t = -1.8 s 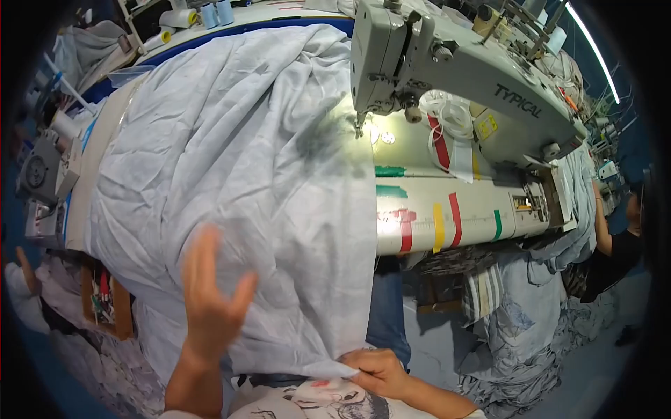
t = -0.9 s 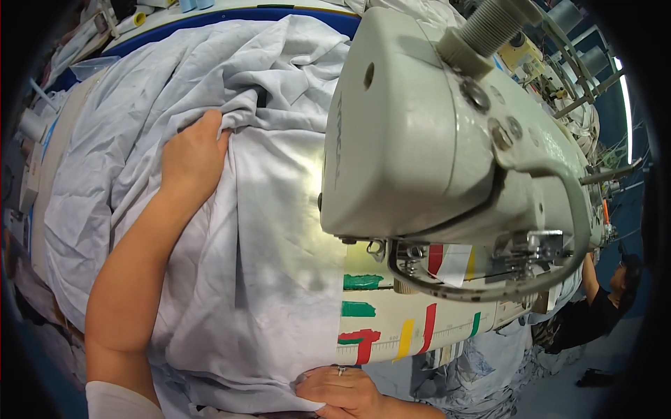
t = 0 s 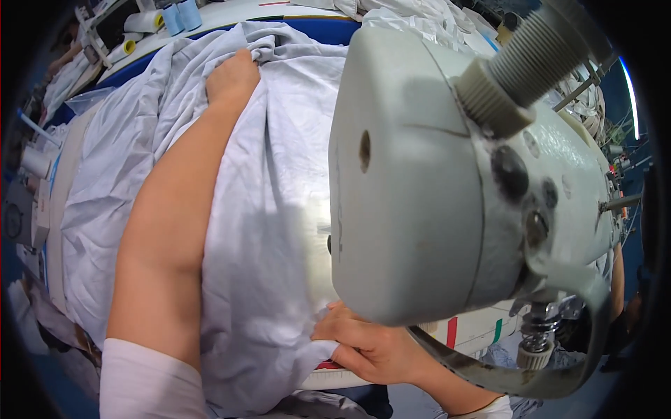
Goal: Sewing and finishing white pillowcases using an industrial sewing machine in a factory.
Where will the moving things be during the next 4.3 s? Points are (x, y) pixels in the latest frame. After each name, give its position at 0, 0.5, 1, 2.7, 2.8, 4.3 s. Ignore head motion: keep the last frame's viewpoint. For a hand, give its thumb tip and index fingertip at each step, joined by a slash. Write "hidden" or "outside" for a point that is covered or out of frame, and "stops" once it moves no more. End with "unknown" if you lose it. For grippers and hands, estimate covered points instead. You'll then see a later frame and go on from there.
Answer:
large pale white fabric cover: (246, 209) (227, 205) (179, 361) outside outside (221, 364)
left hand: (253, 61)/(245, 64) (250, 50)/(240, 47) (153, 386)/(139, 375) outside outside (131, 327)/(115, 316)
right hand: (333, 344)/(316, 338) (340, 344)/(332, 340) outside/(272, 411) outside outside outside

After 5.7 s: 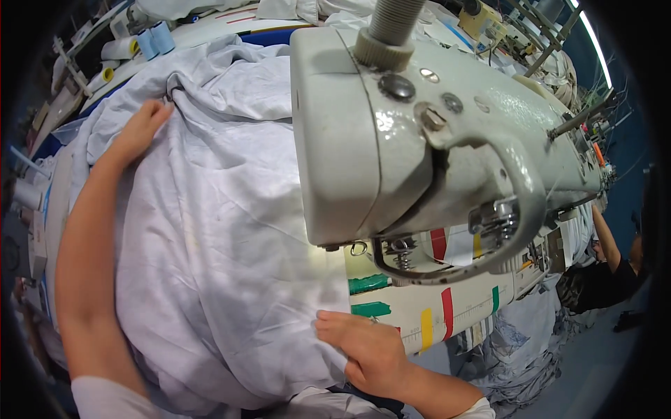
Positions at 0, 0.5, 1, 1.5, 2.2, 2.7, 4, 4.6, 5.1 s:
large pale white fabric cover: (215, 220) (214, 220) (204, 199) (193, 195) (205, 212) (203, 270) (183, 181) (189, 195) (189, 195)
left hand: (169, 115)/(160, 111) (148, 134)/(139, 137) (151, 184)/(136, 161) (132, 127)/(125, 126) (98, 214)/(100, 208) (290, 375)/(325, 348) (307, 290)/(316, 252) (326, 356)/(355, 334) (328, 339)/(324, 335)
right hand: (352, 346)/(323, 332) (360, 345)/(329, 329) (356, 315)/(332, 302) (345, 304)/(322, 288) (363, 310)/(346, 303) (365, 341)/(347, 341) (359, 323)/(351, 313) (431, 265)/(440, 252) (402, 285)/(400, 276)

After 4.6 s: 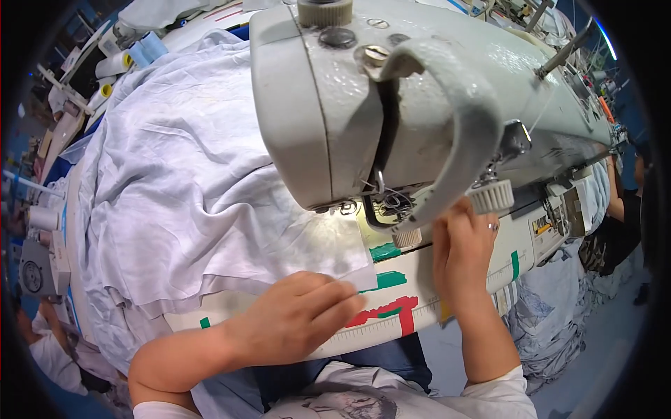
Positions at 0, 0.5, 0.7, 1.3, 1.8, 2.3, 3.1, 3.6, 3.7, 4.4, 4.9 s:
large pale white fabric cover: (199, 178) (199, 178) (199, 178) (199, 178) (199, 178) (199, 178) (190, 174) (196, 168) (198, 168) (196, 168) (184, 169)
narrow white ribbon strip: hidden (366, 272) (358, 270) (426, 289) (347, 264) (348, 234) (245, 237) (244, 236) (244, 235) (247, 237) hidden
left hand: (337, 327)/(362, 302) (336, 309)/(331, 304) (328, 301)/(323, 296) (369, 362)/(382, 354) (294, 263)/(289, 264) (322, 258)/(328, 240) (323, 248)/(332, 232) (325, 244)/(328, 233) (326, 243)/(330, 234) (320, 250)/(328, 233) (317, 250)/(327, 228)
right hand: (438, 229)/(445, 214) (408, 250)/(405, 241) (427, 217)/(427, 207) (417, 201)/(414, 195) (400, 254)/(403, 244) (424, 207)/(420, 193) (412, 242)/(408, 210) (419, 241)/(413, 209) (410, 240)/(416, 208) (399, 243)/(417, 227) (384, 248)/(396, 216)

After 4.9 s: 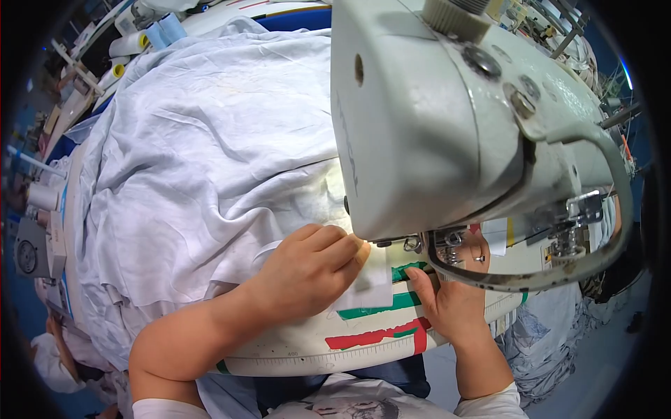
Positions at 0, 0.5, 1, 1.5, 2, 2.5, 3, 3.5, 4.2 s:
large pale white fabric cover: (210, 173) (207, 147) (202, 167) (205, 162) (200, 167) (153, 210) (122, 227) (112, 225) (123, 213)
left hand: (347, 271)/(360, 250) (329, 240)/(340, 224) (323, 250)/(345, 231) (327, 251)/(349, 232) (316, 241)/(339, 224) (130, 327)/(124, 314) (67, 313)/(61, 308) (74, 317)/(73, 323) (90, 302)/(85, 294)
right hand: (413, 272)/(427, 241) (418, 258)/(423, 245) (423, 224)/(439, 188) (433, 240)/(437, 234) (429, 246)/(427, 241) (397, 359)/(390, 355) outside outside outside

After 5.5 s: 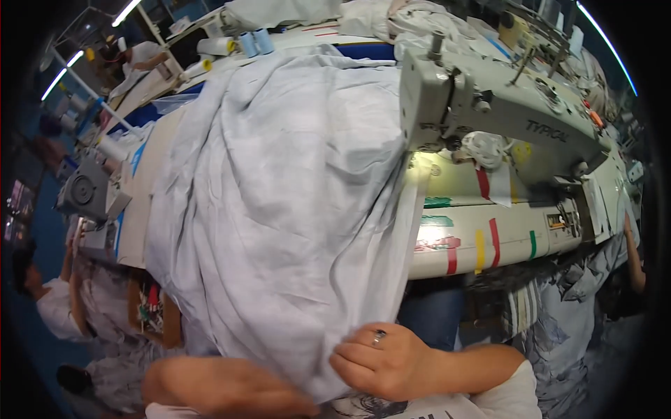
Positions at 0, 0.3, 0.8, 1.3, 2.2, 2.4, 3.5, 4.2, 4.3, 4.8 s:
large pale white fabric cover: (283, 209) (321, 189) (322, 182) (336, 159) (317, 182) (275, 219) (331, 221) (337, 178) (339, 173) (340, 154)
left hand: (278, 412)/(301, 403) (317, 165)/(317, 155) (319, 175)/(313, 166) (316, 128)/(308, 124) (320, 209)/(312, 194) (318, 310)/(301, 305) (306, 194)/(288, 183) (304, 151)/(302, 147) (305, 144)/(303, 139) (309, 111)/(306, 107)
right hand: (355, 371)/(340, 360) (408, 341)/(399, 331) (399, 329)/(391, 316) (407, 284)/(399, 259) (400, 232)/(389, 219) (368, 259)/(353, 250) (403, 370)/(394, 353) (419, 310)/(399, 286) (420, 301)/(400, 275) (416, 234)/(395, 213)

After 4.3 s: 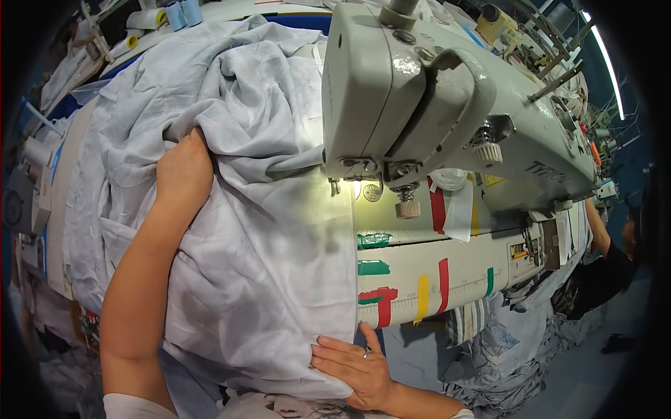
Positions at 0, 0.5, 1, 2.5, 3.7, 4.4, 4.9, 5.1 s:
large pale white fabric cover: (231, 204) (238, 170) (216, 226) (143, 365) (149, 391) (132, 384) outside outside
left hand: (197, 150)/(196, 143) (215, 98)/(213, 92) (189, 149)/(168, 108) (76, 372)/(67, 361) outside outside outside outside
right hand: (344, 378)/(315, 357) (341, 302)/(309, 274) (311, 300)/(306, 276) outside/(233, 418) outside outside outside outside

